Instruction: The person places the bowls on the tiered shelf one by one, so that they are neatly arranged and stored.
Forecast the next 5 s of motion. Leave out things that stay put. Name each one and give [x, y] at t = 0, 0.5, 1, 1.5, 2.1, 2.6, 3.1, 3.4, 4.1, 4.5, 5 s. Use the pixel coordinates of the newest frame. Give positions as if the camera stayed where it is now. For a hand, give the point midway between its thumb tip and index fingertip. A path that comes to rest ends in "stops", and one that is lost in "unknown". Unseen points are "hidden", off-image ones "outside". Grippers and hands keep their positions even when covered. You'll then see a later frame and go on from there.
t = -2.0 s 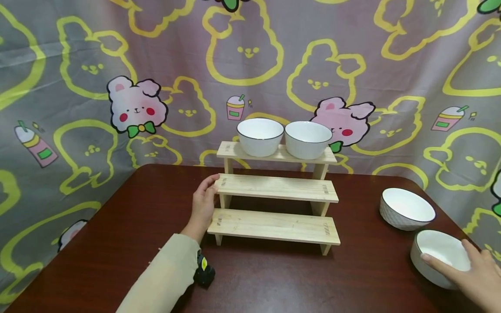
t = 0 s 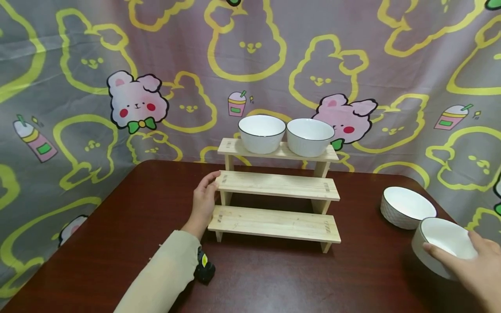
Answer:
white ribbed bowl with dark rim: [444, 248] [449, 235] [453, 218] [448, 196] [419, 177] [388, 169] [354, 167] [335, 168] [296, 170] [277, 173] [263, 179]
right hand: [455, 237] [457, 224] [464, 205] [459, 184] [425, 163] [392, 156] [357, 155] [337, 155] [294, 160] [275, 165] [262, 172]

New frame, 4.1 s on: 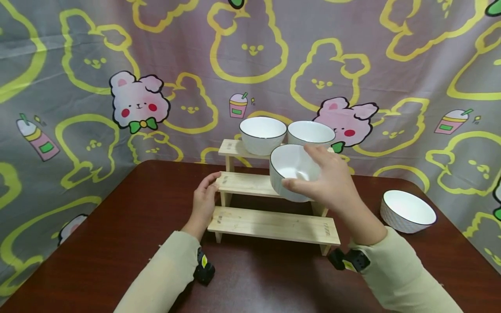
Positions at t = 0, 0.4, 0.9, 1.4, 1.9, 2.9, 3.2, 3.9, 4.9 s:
white ribbed bowl with dark rim: [296, 172] [277, 175] [263, 181] [259, 182] [256, 180] [255, 178] [255, 179] stops
right hand: [294, 162] [275, 166] [262, 173] [258, 173] [254, 173] [251, 170] [251, 171] [274, 160] [359, 134]

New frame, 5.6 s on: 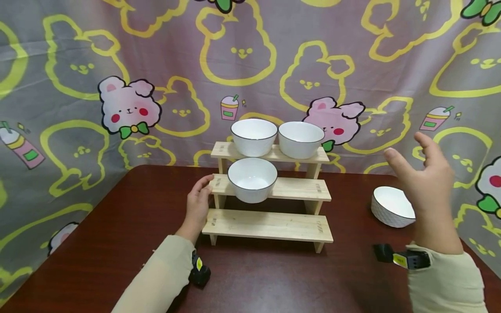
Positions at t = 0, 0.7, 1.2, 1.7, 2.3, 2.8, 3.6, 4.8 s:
white diamond-patterned bowl with dark rim: [395, 207] [395, 207] [395, 207] [395, 207] [395, 207] [394, 204] [397, 206] [396, 184]
right hand: [406, 142] [432, 163] [421, 180] [410, 193] [404, 200] [402, 203] [405, 206] [406, 184]

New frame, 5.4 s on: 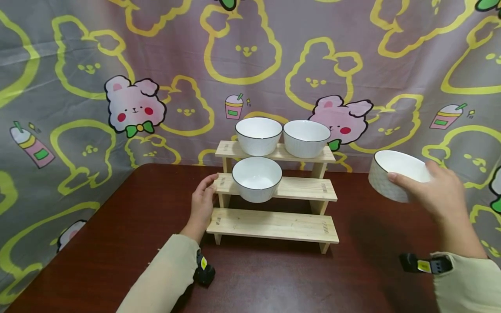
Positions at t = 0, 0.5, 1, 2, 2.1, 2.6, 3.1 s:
white diamond-patterned bowl with dark rim: [399, 176] [384, 173] [362, 179] [319, 185] [316, 186] [308, 187] [306, 186]
right hand: [409, 171] [396, 164] [370, 171] [322, 178] [317, 179] [313, 179] [311, 177]

